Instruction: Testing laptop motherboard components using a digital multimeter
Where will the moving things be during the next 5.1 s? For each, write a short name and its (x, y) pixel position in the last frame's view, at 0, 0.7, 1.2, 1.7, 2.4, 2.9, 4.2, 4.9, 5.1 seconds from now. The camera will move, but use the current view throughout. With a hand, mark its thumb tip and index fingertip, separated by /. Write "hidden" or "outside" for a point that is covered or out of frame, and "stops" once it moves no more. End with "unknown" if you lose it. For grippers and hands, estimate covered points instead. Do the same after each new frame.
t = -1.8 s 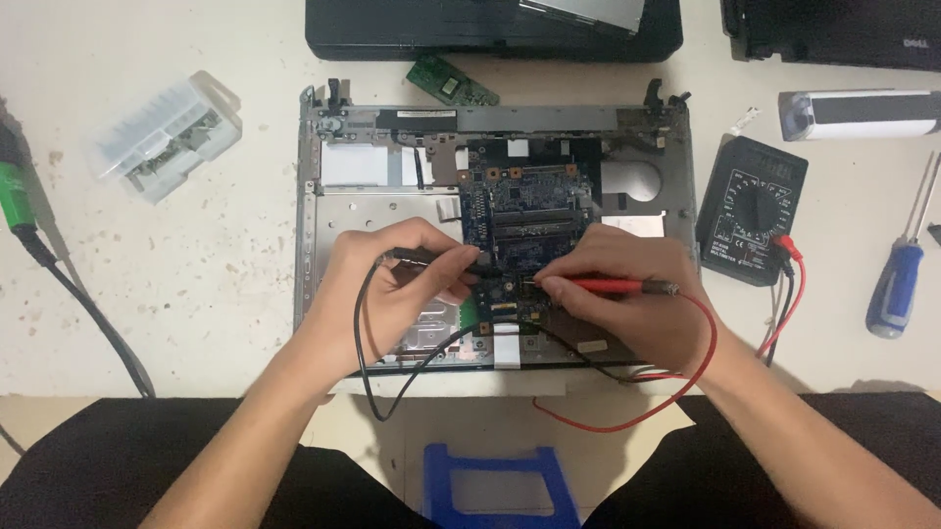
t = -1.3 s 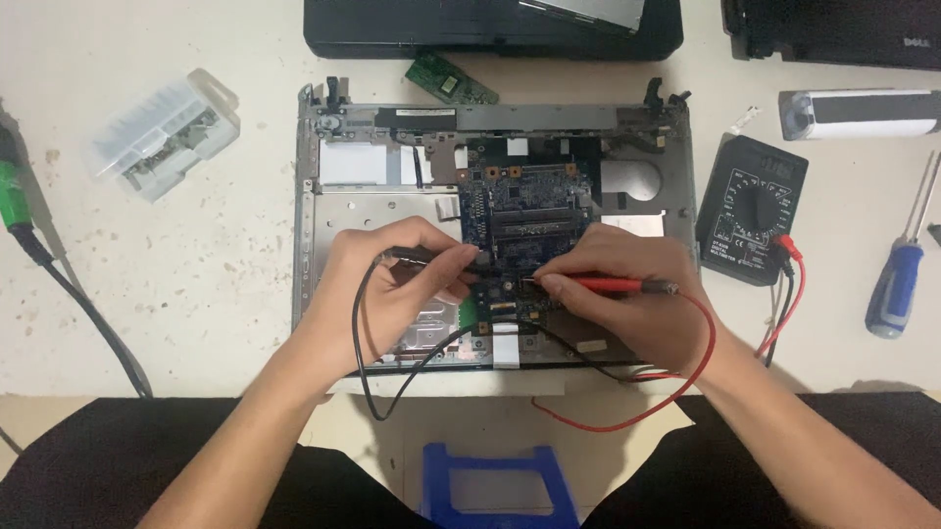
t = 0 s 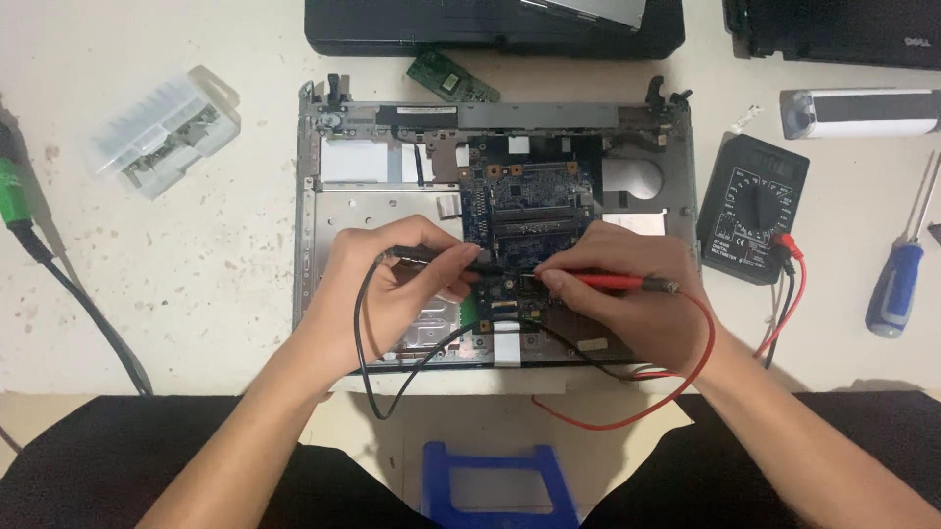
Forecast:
red multimeter probe: (604, 281) (604, 279) (605, 279) (604, 281) (607, 282) (605, 283) (605, 287) (655, 264) (641, 292)
black multimeter probe: (440, 259) (439, 259) (438, 257) (441, 259) (440, 259) (440, 257) (439, 259) (446, 255) (472, 258)
left hand: (473, 250)/(469, 267) (474, 250)/(471, 267) (473, 251)/(469, 265) (474, 251)/(470, 266) (471, 252)/(470, 266) (473, 251)/(471, 264) (473, 250)/(469, 267) (481, 247)/(477, 262) (509, 249)/(503, 266)
right hand: (545, 276)/(541, 280) (547, 273)/(541, 272) (547, 272)/(542, 271) (543, 276)/(539, 278) (545, 277)/(540, 279) (545, 276)/(540, 278) (541, 286)/(538, 289) (600, 255)/(588, 247) (581, 286)/(570, 269)

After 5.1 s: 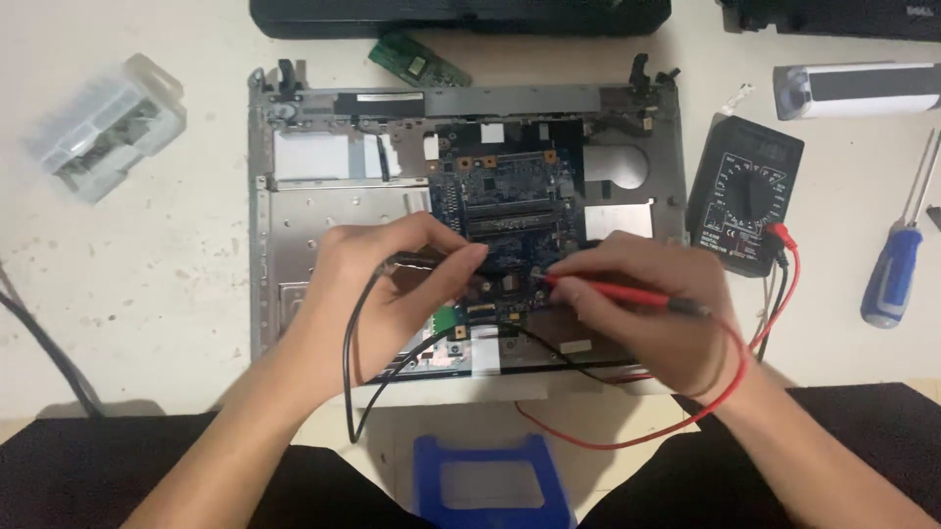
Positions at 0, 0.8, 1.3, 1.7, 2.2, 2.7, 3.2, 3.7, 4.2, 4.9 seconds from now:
right hand: (560, 288)/(547, 271) (546, 275)/(536, 272) (548, 274)/(536, 276) (543, 276)/(537, 277) (547, 278)/(539, 280) (544, 280)/(540, 286) (541, 288)/(537, 291) (546, 286)/(539, 291) (545, 292)/(540, 304) (548, 283)/(537, 286)

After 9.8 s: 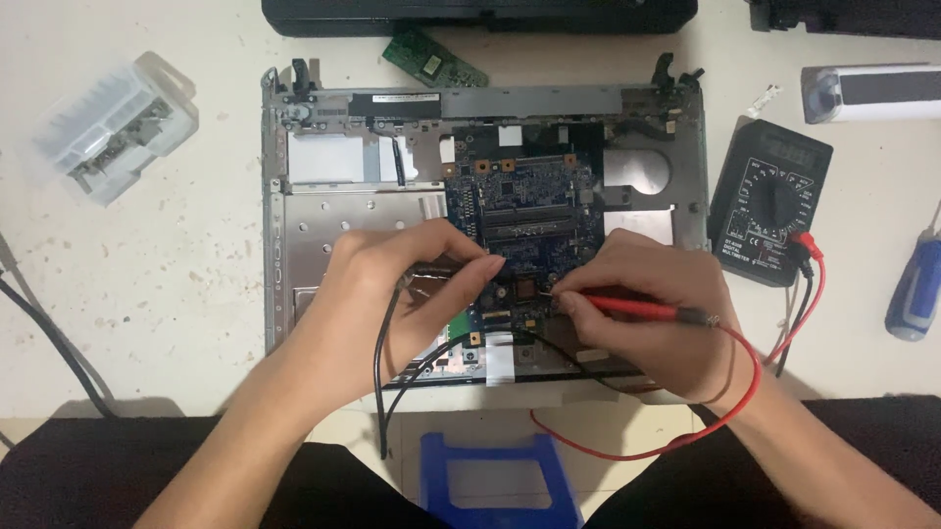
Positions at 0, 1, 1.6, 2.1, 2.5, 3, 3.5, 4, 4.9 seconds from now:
right hand: (565, 295)/(556, 302) (569, 298)/(562, 312) (570, 291)/(561, 299) (565, 288)/(555, 292) (566, 287)/(559, 288) (563, 288)/(551, 287) (564, 284)/(553, 280) (563, 287)/(553, 291) (564, 299)/(558, 301)

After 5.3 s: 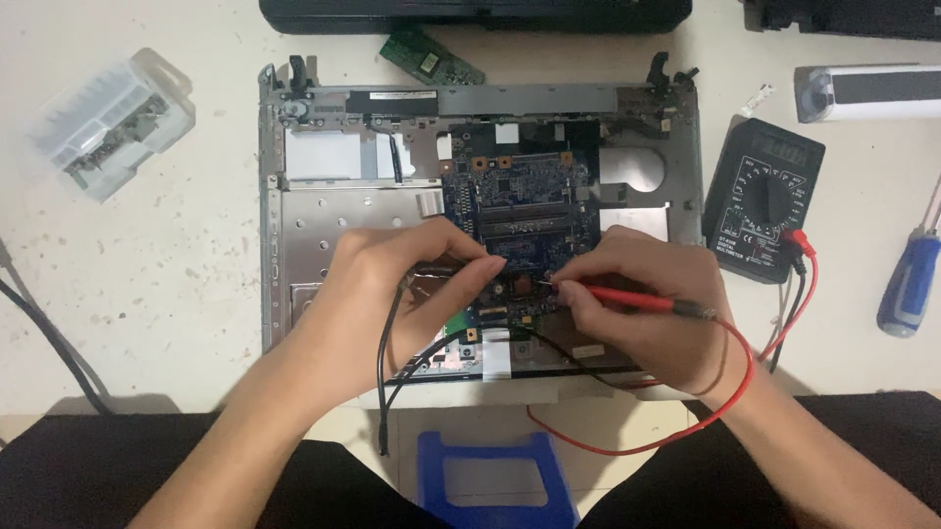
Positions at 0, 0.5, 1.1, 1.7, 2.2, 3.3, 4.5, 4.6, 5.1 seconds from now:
red multimeter probe: (623, 297) (623, 304) (620, 297) (630, 273) (627, 277) (626, 281) stops
black multimeter probe: (454, 269) (454, 271) (459, 275) (430, 290) (442, 283) (449, 277) stops
left hand: (497, 264)/(487, 276) (495, 264)/(486, 279) (500, 269)/(493, 280) (472, 285)/(473, 282) (484, 280)/(481, 289) stops
right hand: (564, 286)/(558, 287) (564, 291)/(553, 300) (561, 283)/(552, 292) (565, 252)/(562, 274) (563, 256)/(564, 284) (565, 258)/(564, 282) (557, 273)/(559, 291) stops

